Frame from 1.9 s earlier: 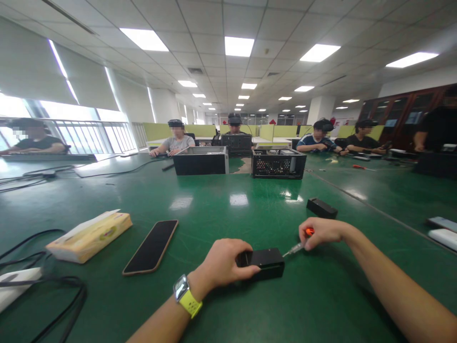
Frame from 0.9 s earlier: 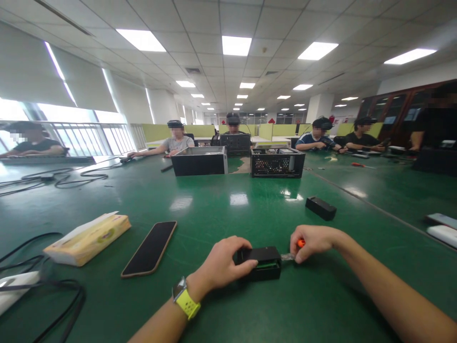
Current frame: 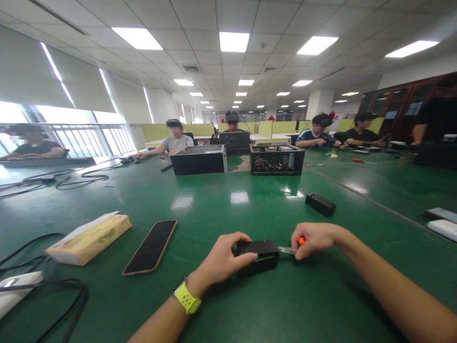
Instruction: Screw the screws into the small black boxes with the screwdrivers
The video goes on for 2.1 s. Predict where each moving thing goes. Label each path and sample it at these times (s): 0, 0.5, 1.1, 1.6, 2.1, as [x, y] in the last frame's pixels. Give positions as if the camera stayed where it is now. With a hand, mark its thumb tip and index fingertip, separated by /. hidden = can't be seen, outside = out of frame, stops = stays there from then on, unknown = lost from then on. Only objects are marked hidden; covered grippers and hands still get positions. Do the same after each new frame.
orange and black screwdriver: [303, 241] [304, 236] [313, 231] [301, 249] [304, 226]
clear tester screwdriver: [287, 251] [286, 246] [293, 244] [283, 249] [286, 230]
right hand: [298, 261]/[299, 259] [297, 253]/[300, 256] [307, 250]/[307, 250] [291, 258]/[295, 264] [295, 237]/[302, 237]

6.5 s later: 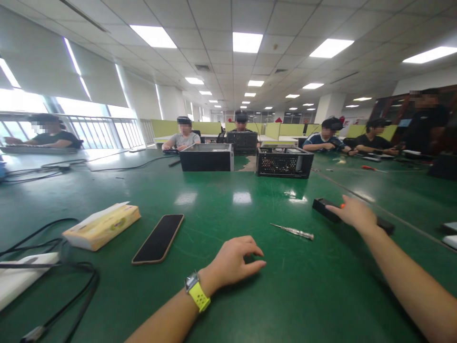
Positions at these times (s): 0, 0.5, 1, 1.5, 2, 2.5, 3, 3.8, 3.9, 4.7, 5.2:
small black box: [327, 209] [267, 261] [269, 268] stops
orange and black screwdriver: [343, 205] [285, 254] [306, 232] [300, 232] [284, 228] [287, 226] [283, 227] [283, 225] [282, 225] [283, 227] [283, 229]
left hand: [265, 266]/[264, 260] [269, 273]/[266, 248] [272, 277]/[267, 255] [271, 278]/[268, 256] [271, 279]/[267, 256] [273, 281]/[266, 254] [272, 280]/[264, 256] [272, 279]/[262, 258] [272, 281]/[262, 258] [269, 280]/[263, 259] [271, 281]/[264, 262]
right hand: [330, 207]/[341, 204] [277, 280]/[265, 256] [317, 205]/[318, 206] [311, 209]/[312, 209] [281, 200]/[278, 211] [286, 207]/[283, 204] [284, 212]/[277, 207] [280, 204]/[272, 195] [284, 206]/[272, 196] [285, 207]/[275, 197] [284, 212]/[272, 201]

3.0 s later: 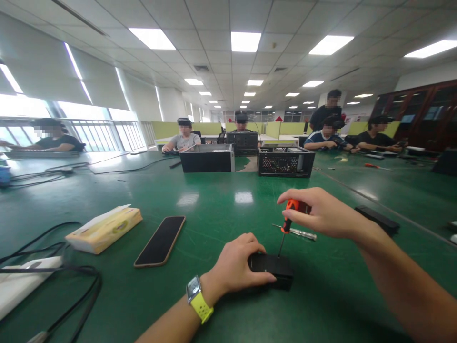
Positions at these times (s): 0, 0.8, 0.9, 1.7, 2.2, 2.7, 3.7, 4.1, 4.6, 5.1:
orange and black screwdriver: [286, 229] [286, 226] [285, 227] [286, 228] [286, 231] [280, 239] [280, 241] [277, 241] [282, 241] [284, 243]
right hand: [286, 213]/[279, 208] [282, 205]/[274, 196] [286, 207]/[274, 197] [287, 208]/[277, 198] [287, 214]/[274, 202] [285, 215]/[274, 209] [285, 217]/[273, 208] [274, 220]/[266, 212] [287, 225]/[281, 220] [287, 225]/[278, 218]

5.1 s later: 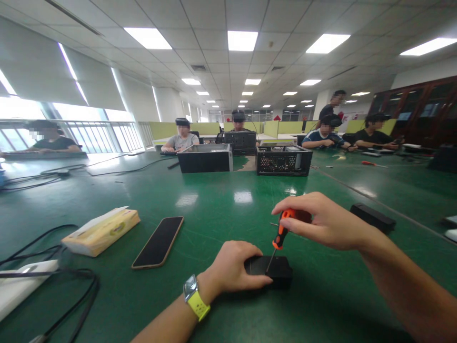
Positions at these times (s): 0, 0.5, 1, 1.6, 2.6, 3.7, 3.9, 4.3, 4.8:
orange and black screwdriver: hidden [278, 239] hidden hidden [292, 215] [292, 227] stops
clear tester screwdriver: [294, 231] [294, 231] [294, 231] [294, 231] [294, 231] [289, 233] [304, 244] stops
right hand: [282, 224]/[273, 218] [280, 224]/[271, 213] [281, 227]/[274, 217] [286, 236]/[278, 222] [299, 213]/[301, 212] [300, 238]/[303, 239] [308, 225]/[309, 230] [309, 227]/[310, 231] [306, 224]/[311, 231]

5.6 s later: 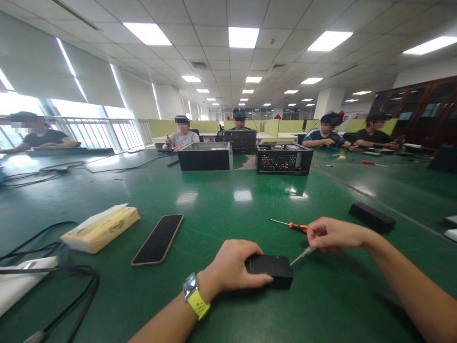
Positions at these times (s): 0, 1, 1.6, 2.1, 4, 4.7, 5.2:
small black box: [372, 217] [372, 217] [372, 217] [372, 217] hidden [268, 264] [271, 268]
small black box: [269, 270] [276, 267] [275, 268] [275, 269] [327, 204] stops
clear tester screwdriver: [306, 252] [300, 261] [299, 231] [293, 274] hidden [290, 242] [276, 236]
left hand: [271, 282]/[263, 261] [272, 279]/[264, 259] [273, 279]/[265, 258] [275, 291]/[269, 258] [261, 255]/[260, 240] [270, 282]/[265, 256] [273, 284]/[268, 258]
right hand: [311, 248]/[315, 249] [309, 269]/[306, 266] [290, 240]/[290, 241] [284, 287]/[276, 264] unknown

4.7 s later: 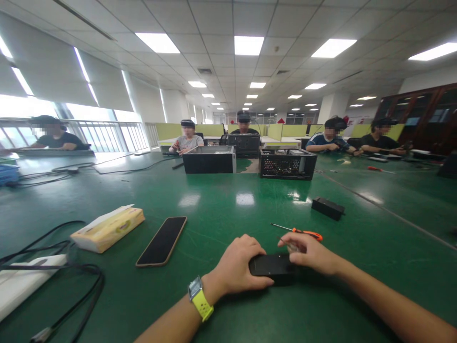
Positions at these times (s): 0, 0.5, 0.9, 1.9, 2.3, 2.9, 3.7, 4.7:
orange and black screwdriver: [298, 232] [297, 231] [315, 205] [297, 223] [294, 225] [292, 228] stops
clear tester screwdriver: [293, 248] [278, 240] stops
left hand: [273, 288]/[268, 261] [276, 289]/[271, 263] [274, 289]/[269, 263] [277, 287]/[270, 261] [275, 283]/[271, 261] [273, 279]/[270, 261] stops
right hand: [286, 259]/[279, 249] [303, 234]/[303, 230] [320, 211]/[325, 205] [308, 203]/[309, 194] [304, 204]/[305, 195] [302, 208]/[302, 198] [301, 216]/[291, 206] [300, 225]/[287, 210]

